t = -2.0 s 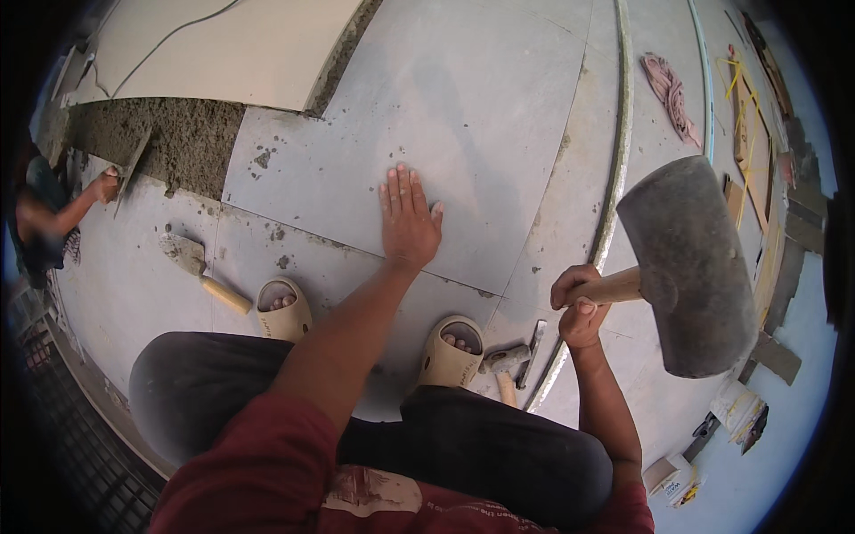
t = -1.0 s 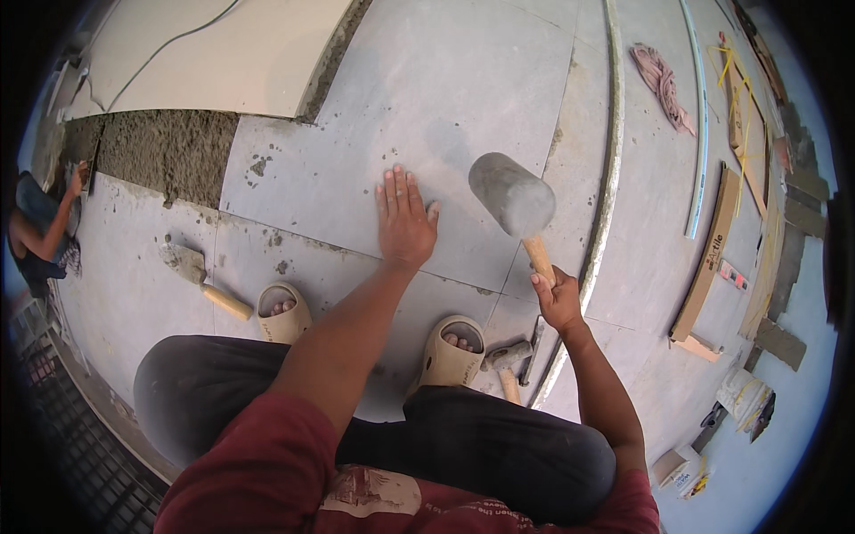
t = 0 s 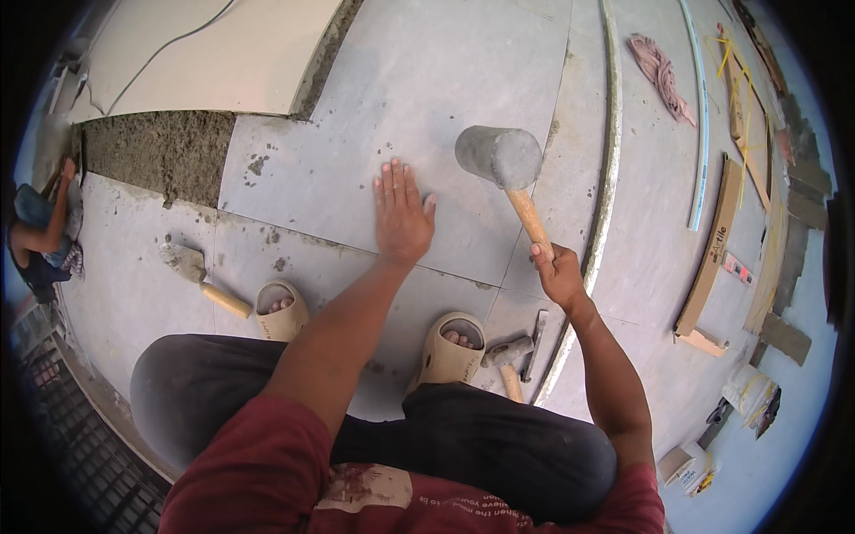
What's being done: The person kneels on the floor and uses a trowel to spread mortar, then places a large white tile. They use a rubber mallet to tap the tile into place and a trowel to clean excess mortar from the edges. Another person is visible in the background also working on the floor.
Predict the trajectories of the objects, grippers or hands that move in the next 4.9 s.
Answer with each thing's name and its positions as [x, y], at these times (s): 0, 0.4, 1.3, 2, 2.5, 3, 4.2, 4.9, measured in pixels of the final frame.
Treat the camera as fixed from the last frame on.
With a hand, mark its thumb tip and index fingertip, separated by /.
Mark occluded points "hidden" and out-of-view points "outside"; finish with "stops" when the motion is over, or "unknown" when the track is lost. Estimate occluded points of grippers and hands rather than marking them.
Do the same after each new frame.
rubber mallet with wooden handle: [513, 187] [511, 191] [445, 137] [454, 175] [377, 143] [420, 172] [409, 194] [424, 121]
left hand: [429, 197]/[402, 168] [435, 195]/[407, 165] [361, 222]/[317, 209] [379, 216]/[334, 203] [368, 231]/[304, 208] [357, 232]/[297, 217] [362, 233]/[300, 187] [362, 232]/[294, 194]
right hand: [531, 243]/[541, 269] [532, 246]/[539, 264] [499, 215]/[513, 242] [479, 223]/[488, 237] [444, 206]/[460, 236] [434, 230]/[448, 235] [463, 234]/[477, 241] [474, 193]/[488, 225]

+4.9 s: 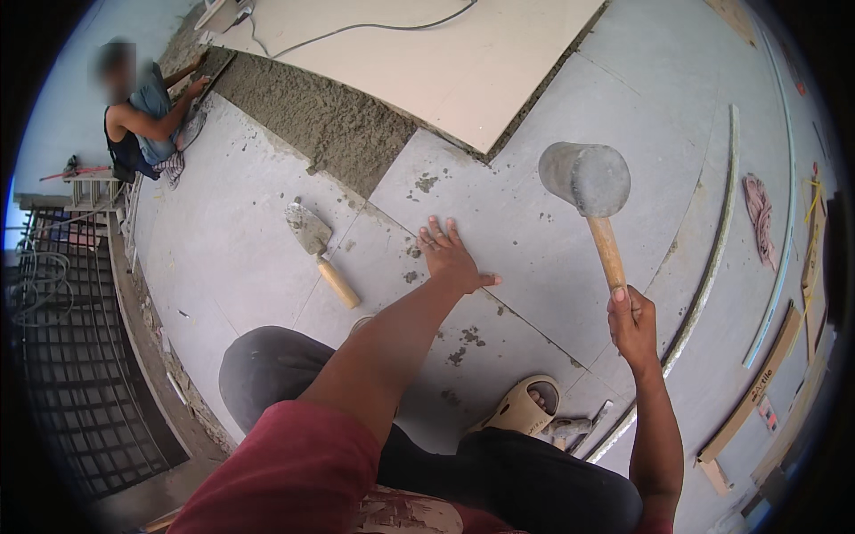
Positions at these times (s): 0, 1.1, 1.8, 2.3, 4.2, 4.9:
rubber mallet with wooden handle: [596, 214] [567, 194] [613, 210] [704, 200] [663, 184] [650, 203]
left hand: [496, 281]/[448, 222] [490, 279]/[440, 224] [538, 295]/[527, 217] [611, 249]/[588, 182] [595, 244]/[576, 179] [609, 250]/[585, 187]
right hand: [615, 286]/[611, 314] [601, 270]/[605, 303] [617, 280]/[601, 313] [675, 246]/[659, 258] [656, 244]/[632, 271] [649, 255]/[640, 279]

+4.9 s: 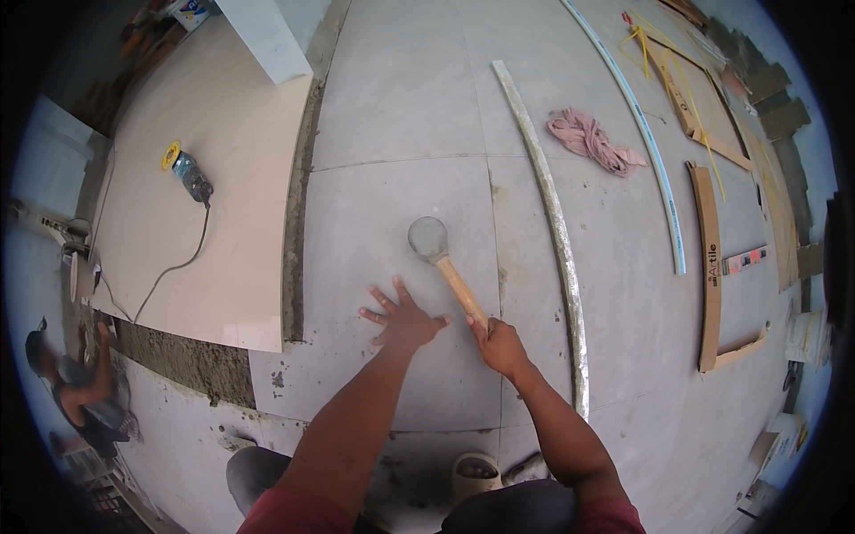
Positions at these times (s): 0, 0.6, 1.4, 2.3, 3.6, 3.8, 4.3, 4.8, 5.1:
rubber mallet with wooden handle: [442, 263] [435, 235] [446, 303] [378, 343] [358, 377] [365, 367] [362, 295] [350, 255] [366, 303]
left hand: [447, 319]/[391, 282] [450, 322]/[397, 283] [447, 407]/[395, 366] [386, 405]/[339, 396] [351, 402]/[303, 397] [376, 398]/[325, 377] [389, 391]/[336, 361] [389, 392]/[338, 361] [360, 385]/[312, 378]
right hand: [469, 315]/[483, 331] [474, 313]/[482, 341] [477, 373]/[494, 386] [430, 393]/[451, 400] [408, 416]/[434, 421] [419, 407]/[443, 415] [403, 335]/[427, 344] [404, 315]/[429, 337] [420, 364]/[436, 386]

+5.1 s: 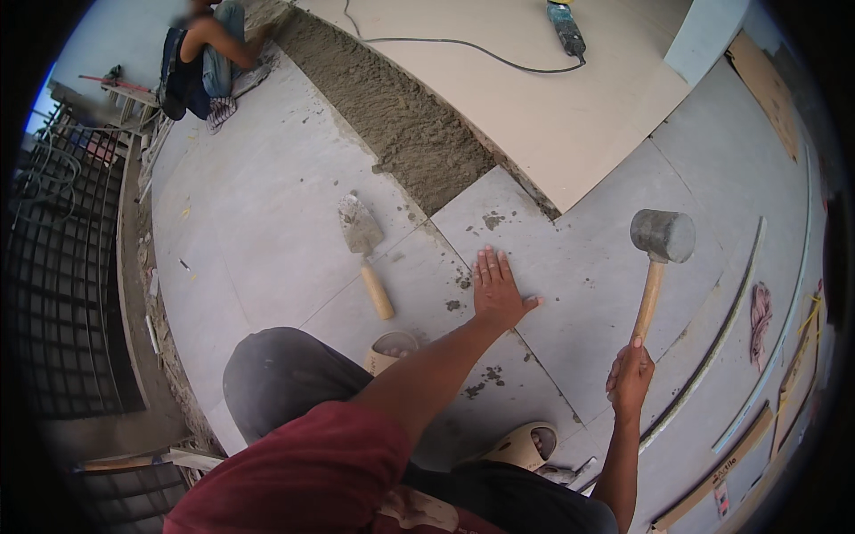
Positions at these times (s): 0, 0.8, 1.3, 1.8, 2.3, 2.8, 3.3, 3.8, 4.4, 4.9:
rubber mallet with wooden handle: [656, 266] [579, 275] [594, 280] [597, 278] [614, 265] [603, 294] [715, 251] [728, 264] [701, 265] [726, 268]
left hand: [537, 300]/[503, 252] [484, 255]/[441, 224] [497, 278]/[448, 229] unknown
right hand: [642, 336]/[623, 360] [587, 355]/[581, 375] [593, 363]/[584, 384] [592, 352]/[586, 373] [603, 340]/[593, 362] [580, 357]/[562, 375] [668, 331]/[652, 339] [697, 328]/[676, 338] [677, 326]/[664, 342] [698, 330]/[675, 347]

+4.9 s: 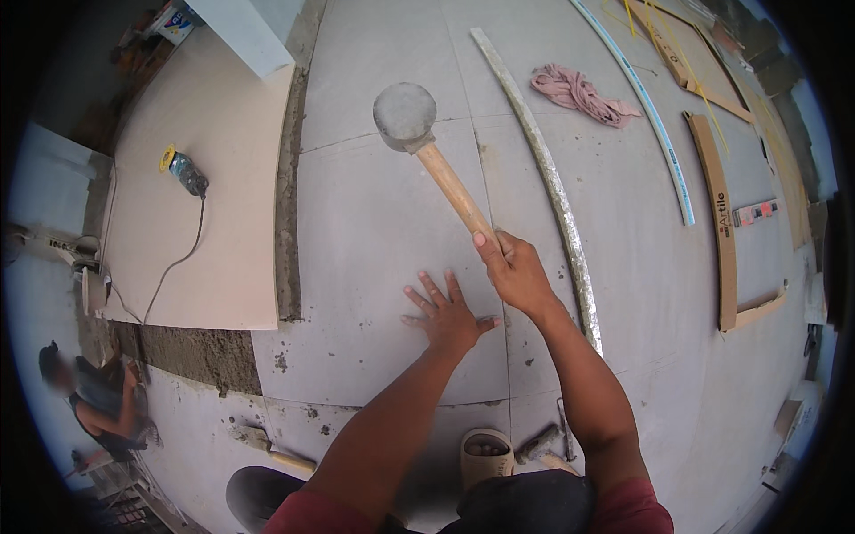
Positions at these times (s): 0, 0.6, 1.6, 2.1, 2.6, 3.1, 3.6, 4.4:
rubber mallet with wooden handle: [425, 151] [491, 201] [427, 258] [429, 253] [444, 249] [441, 249] [439, 250] [433, 249]
left hand: [493, 321]/[439, 274] [497, 382]/[449, 318] [492, 385]/[459, 344] [441, 374]/[396, 355] [325, 372]/[297, 382] [308, 368]/[279, 379] [404, 360]/[349, 346] [398, 366]/[343, 350]
right hand: [469, 236]/[483, 264] [511, 281]/[509, 313] [455, 324]/[466, 343] [455, 324]/[469, 329] [469, 317]/[483, 321] [469, 321]/[481, 323] stops

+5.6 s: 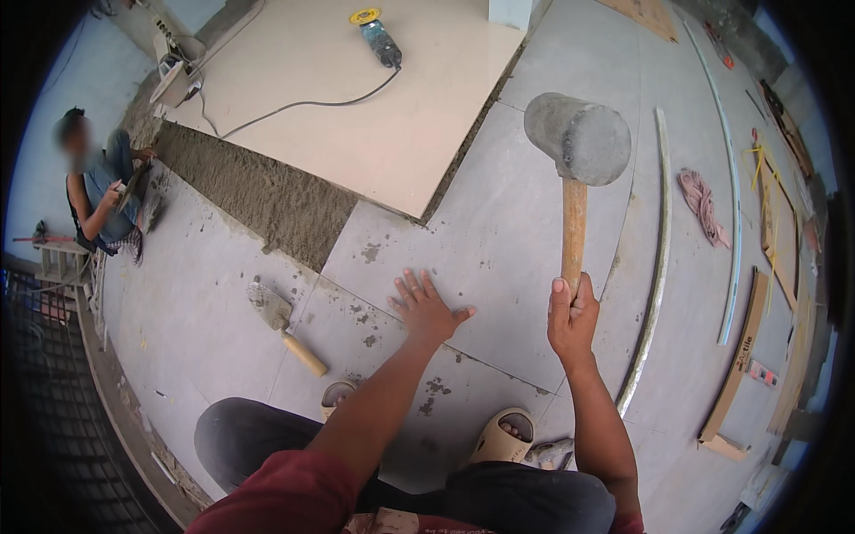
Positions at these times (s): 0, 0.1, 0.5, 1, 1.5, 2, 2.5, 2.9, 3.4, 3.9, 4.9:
rubber mallet with wooden handle: [576, 179] [564, 196] [567, 186] [526, 201] [509, 175] [524, 158] [558, 175] [540, 200] [557, 222] [536, 232] [611, 180]
right hand: [551, 282]/[556, 295] [546, 276]/[553, 288] [551, 260]/[555, 276] [548, 262]/[556, 279] [538, 252]/[549, 270] [545, 250]/[549, 274] [545, 262]/[549, 280] [540, 270]/[548, 288] [573, 304]/[570, 328] [551, 313]/[550, 337] [604, 267]/[602, 277]

